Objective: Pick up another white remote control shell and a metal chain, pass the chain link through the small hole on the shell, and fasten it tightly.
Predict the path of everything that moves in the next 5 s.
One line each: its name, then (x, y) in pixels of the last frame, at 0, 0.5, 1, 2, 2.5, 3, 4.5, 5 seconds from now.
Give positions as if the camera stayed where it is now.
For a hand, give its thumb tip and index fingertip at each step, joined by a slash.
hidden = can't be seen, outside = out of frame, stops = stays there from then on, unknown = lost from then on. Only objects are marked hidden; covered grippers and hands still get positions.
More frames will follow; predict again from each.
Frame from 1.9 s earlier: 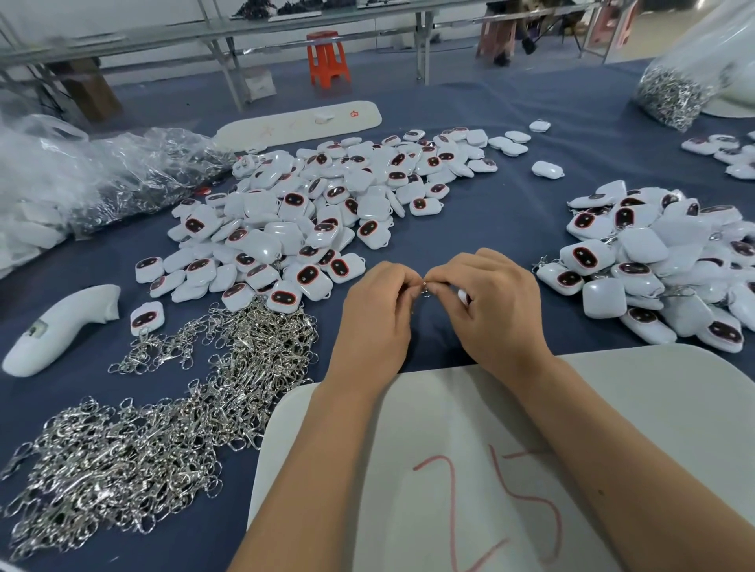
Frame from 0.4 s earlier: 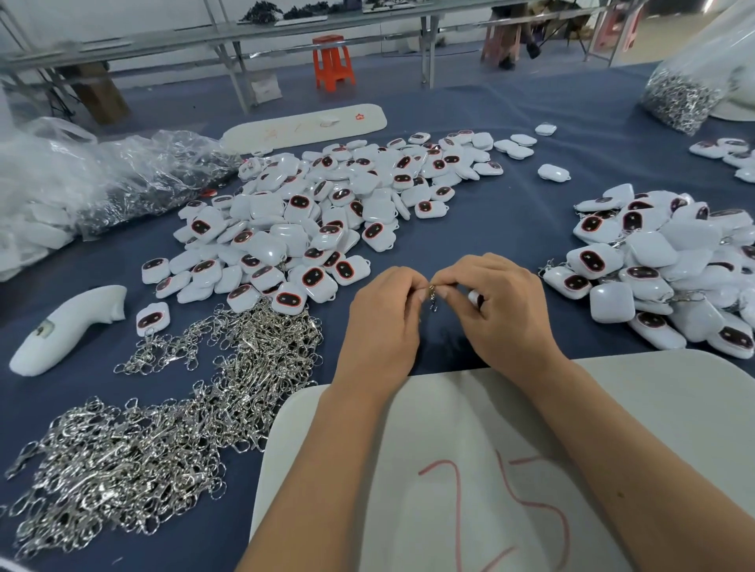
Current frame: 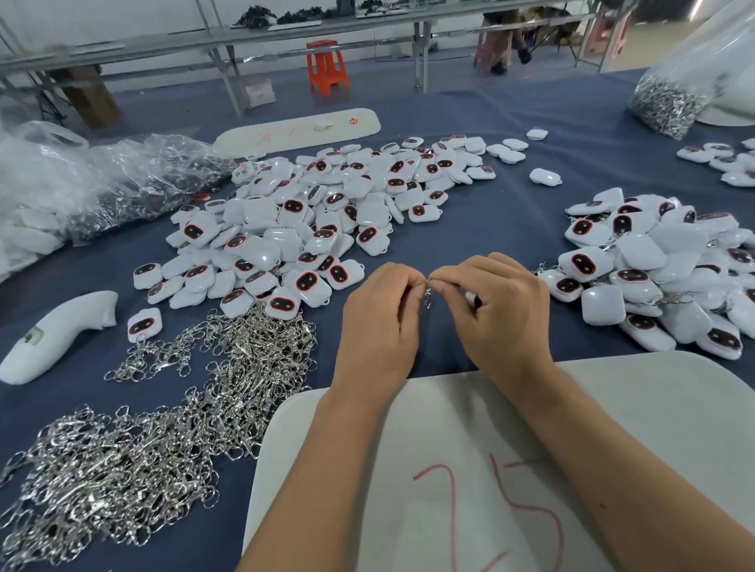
white remote control shell: (474, 302) (483, 296) (477, 300) (483, 295) hidden hidden hidden (469, 267)
left hand: (412, 284)/(418, 296) (414, 280)/(421, 289) (413, 294)/(422, 301) (410, 283)/(421, 292) (411, 275)/(418, 276) (416, 281)/(422, 285) (406, 282)/(413, 288) (423, 297)/(430, 304)
right hand: (446, 271)/(439, 284) (438, 280)/(432, 284) (446, 282)/(443, 294) (437, 285)/(433, 291) (443, 271)/(436, 278) (435, 277)/(428, 289) (435, 264)/(450, 301) (453, 267)/(459, 258)

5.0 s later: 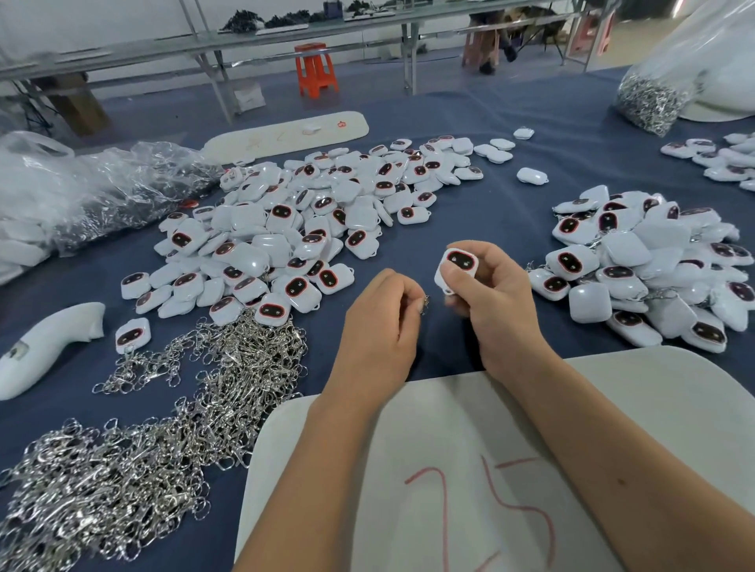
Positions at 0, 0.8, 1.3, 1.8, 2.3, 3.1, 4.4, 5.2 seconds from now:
white remote control shell: (457, 269) (453, 287) (453, 285) (456, 282) (446, 280) (459, 295) (456, 296) (455, 290)
metal chain with clasp: (425, 304) hidden hidden (423, 305) (423, 310) (411, 295) (417, 297) (420, 292)
left hand: (412, 299)/(418, 307) (420, 311)/(425, 318) (419, 298)/(423, 310) (421, 309)/(425, 305) (416, 311)/(422, 316) (405, 288)/(411, 289) (403, 287)/(413, 292) (402, 280)/(413, 287)
right hand: (441, 269)/(447, 260) (440, 280)/(466, 285) (437, 273)/(468, 278) (444, 268)/(470, 276) (431, 274)/(454, 271) (420, 286)/(411, 292) (430, 282)/(422, 290) (427, 279)/(423, 287)

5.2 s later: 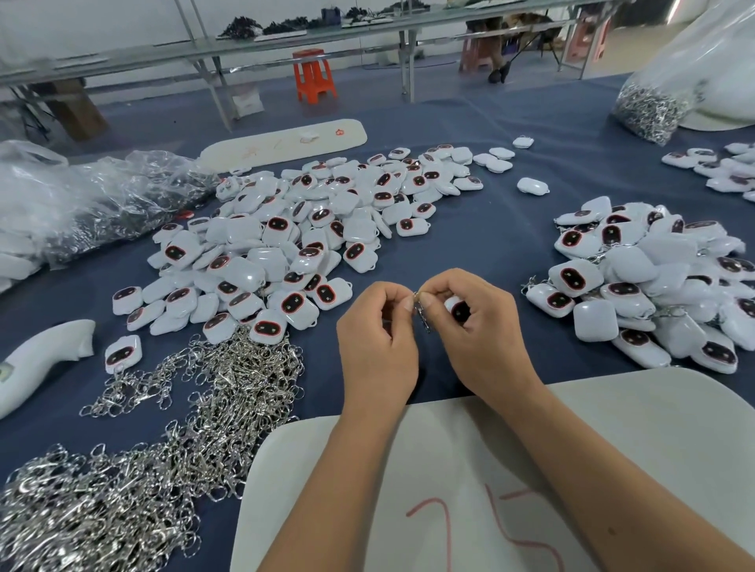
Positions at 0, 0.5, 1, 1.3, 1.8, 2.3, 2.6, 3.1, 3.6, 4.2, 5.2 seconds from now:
white remote control shell: (457, 309) (466, 285) (460, 296) (463, 301) (462, 298) (464, 297) (461, 298) (447, 304) (448, 289) (434, 298) (435, 288)
metal chain with clasp: (420, 310) (427, 329) (433, 336) (434, 337) (432, 325) (432, 311) (426, 309) (425, 308) (423, 306) (407, 314) (415, 311)
left hand: (402, 298)/(413, 306) (410, 311)/(418, 320) (419, 317)/(425, 327) (412, 321)/(422, 332) (408, 310)/(420, 316) (421, 316)/(429, 310) (424, 311)/(429, 307) (409, 312)/(409, 329) (419, 304)/(420, 295) (390, 313)/(402, 313) (405, 303)/(409, 298)
right hand: (428, 297)/(423, 306) (456, 286)/(453, 266) (443, 287)/(453, 284) (445, 290)/(453, 292) (443, 281)/(461, 290) (450, 279)/(466, 290) (446, 279)/(462, 290) (423, 295)/(444, 293) (443, 286)/(449, 279) (415, 301)/(439, 292) (442, 281)/(434, 275)

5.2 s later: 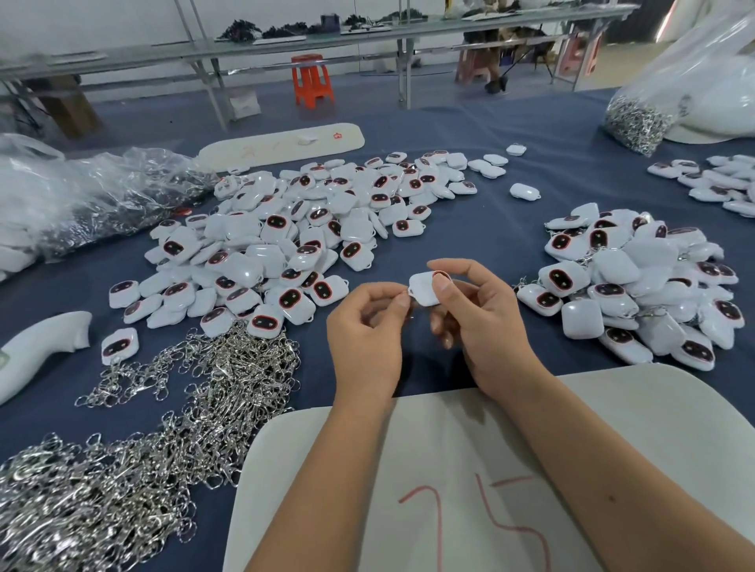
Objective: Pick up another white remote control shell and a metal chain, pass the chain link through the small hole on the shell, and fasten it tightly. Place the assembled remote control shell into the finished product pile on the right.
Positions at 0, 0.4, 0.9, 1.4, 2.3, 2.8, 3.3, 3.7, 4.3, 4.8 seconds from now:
white remote control shell: (429, 288) (430, 292) (446, 289) (573, 251) stops
metal chain with clasp: (410, 307) (403, 301) (425, 301) hidden hidden hidden hidden hidden hidden hidden
white remote control shell: (295, 304) (295, 304) (295, 304) (295, 304) (291, 306) (315, 319) (434, 298) (444, 304) (448, 308) (449, 308)
metal chain with clasp: hidden hidden hidden hidden (286, 347) (337, 323) (390, 299) (410, 306) stops
left hand: (400, 299)/(404, 294) (396, 304)/(398, 293) (420, 304)/(416, 301) (500, 242)/(504, 241) (304, 366)/(271, 320) (282, 321)/(288, 326) (377, 300)/(383, 302) (414, 311)/(411, 315) (406, 309)/(408, 314) (392, 306)/(398, 310)
right hand: (437, 278)/(429, 272) (436, 281)/(432, 275) (459, 265)/(454, 270) (574, 252)/(628, 220) (310, 325)/(286, 306) (313, 328)/(298, 323) (398, 294)/(397, 309) (423, 306)/(413, 308) (417, 307)/(410, 315) (410, 309)/(409, 307)

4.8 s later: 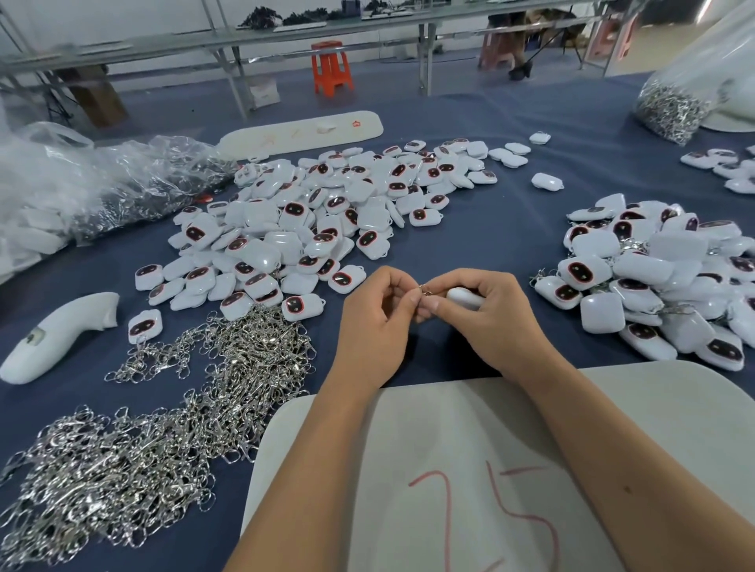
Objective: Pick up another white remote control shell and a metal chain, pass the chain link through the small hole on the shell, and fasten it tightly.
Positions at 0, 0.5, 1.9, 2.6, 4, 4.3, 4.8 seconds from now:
left hand: (407, 294)/(413, 298) (422, 295)/(429, 295) (410, 296)/(422, 301) (418, 304)/(427, 309) (419, 299)/(429, 303) stops
right hand: (425, 298)/(424, 296) (440, 289)/(435, 285) (438, 292)/(429, 291) (434, 298)/(430, 301) (433, 290)/(433, 296) stops

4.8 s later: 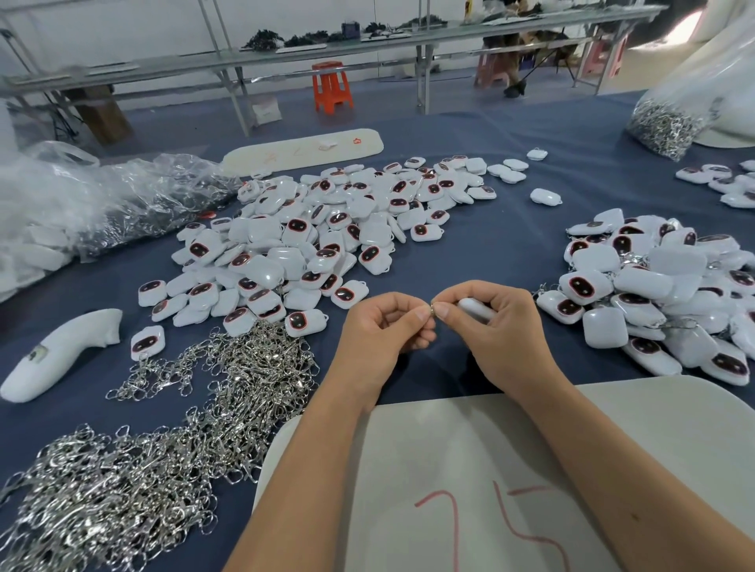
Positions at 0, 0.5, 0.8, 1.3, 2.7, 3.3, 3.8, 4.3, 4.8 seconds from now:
white remote control shell: (475, 308) (477, 309) (477, 309) (477, 307) (466, 314) (465, 318) (492, 292) (489, 303) (473, 301)
metal chain with clasp: (432, 308) (432, 308) (433, 308) (432, 304) (433, 315) (428, 308) (436, 316) (453, 331) (456, 328)
left hand: (423, 313)/(432, 318) (424, 312)/(433, 317) (425, 312)/(433, 317) (424, 309)/(425, 314) (421, 311)/(429, 319) (413, 306)/(423, 316) (415, 308)/(424, 315) (435, 320)/(444, 330) (442, 326)/(448, 335)
right hand: (438, 307)/(435, 311) (439, 306)/(437, 311) (441, 307)/(437, 310) (441, 303)/(437, 306) (448, 304)/(438, 303) (448, 301)/(438, 308) (474, 293)/(488, 281) (484, 274)/(495, 277) (466, 296)/(456, 280)

